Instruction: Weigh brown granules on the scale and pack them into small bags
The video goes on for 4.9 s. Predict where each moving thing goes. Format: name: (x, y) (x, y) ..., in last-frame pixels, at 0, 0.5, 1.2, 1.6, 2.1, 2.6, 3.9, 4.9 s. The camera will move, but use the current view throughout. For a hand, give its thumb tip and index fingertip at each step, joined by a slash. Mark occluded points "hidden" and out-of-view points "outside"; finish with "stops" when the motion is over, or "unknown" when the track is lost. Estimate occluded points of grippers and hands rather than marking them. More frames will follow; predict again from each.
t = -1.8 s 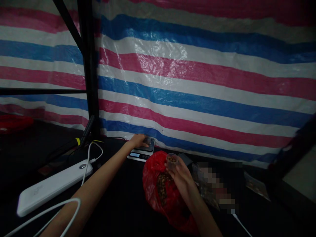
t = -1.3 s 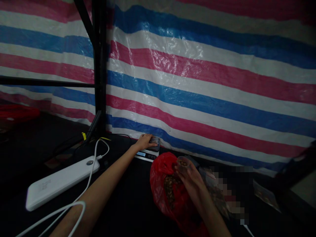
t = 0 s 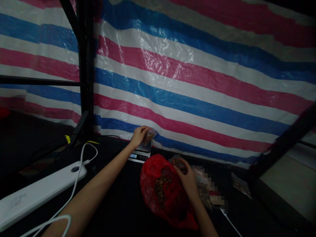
small clear zip bag filled with brown granules: (149, 136) (158, 142) (164, 177) (166, 182) (164, 181) (166, 184) (171, 185) (167, 187)
clear plastic pouch with some brown granules: (179, 164) (203, 190) stops
left hand: (149, 127)/(151, 130) (161, 133)/(160, 136) (164, 160)/(164, 163) (162, 163)/(162, 165) (159, 164)/(159, 165) (164, 169)/(164, 168) (165, 170)/(165, 169) (159, 171)/(159, 170)
right hand: (176, 166)/(177, 159) (177, 166)/(178, 158) (175, 168)/(172, 168) (175, 168)/(173, 168) (172, 169)/(169, 169) (169, 169)/(167, 168) (170, 168)/(169, 167) (165, 171)/(163, 171)

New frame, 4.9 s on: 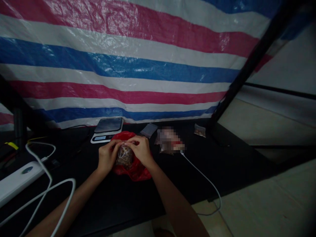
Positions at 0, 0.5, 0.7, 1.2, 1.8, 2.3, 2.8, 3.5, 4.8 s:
small clear zip bag filled with brown granules: (124, 155) (126, 155) (126, 153) (126, 155) (162, 131) (201, 131) (198, 131) stops
clear plastic pouch with some brown granules: (166, 145) (166, 145) (166, 145) (166, 145) (166, 145) (166, 145) (155, 143) hidden (158, 150)
small empty clear zip bag: hidden hidden hidden hidden hidden hidden hidden (146, 130) (113, 129)
left hand: (121, 144)/(123, 143) (123, 143)/(122, 142) (123, 143)/(121, 142) (123, 142)/(121, 141) (113, 138)/(119, 145) (116, 139)/(123, 143) (110, 136)/(116, 141) (110, 136)/(114, 144) (114, 140)/(120, 138)
right hand: (126, 142)/(125, 143) (126, 141)/(127, 141) (126, 141)/(126, 141) (127, 139)/(126, 139) (172, 118)/(168, 121) (182, 133)/(186, 126) (152, 148)/(154, 139) (145, 137)/(146, 131) (124, 141)/(118, 141)

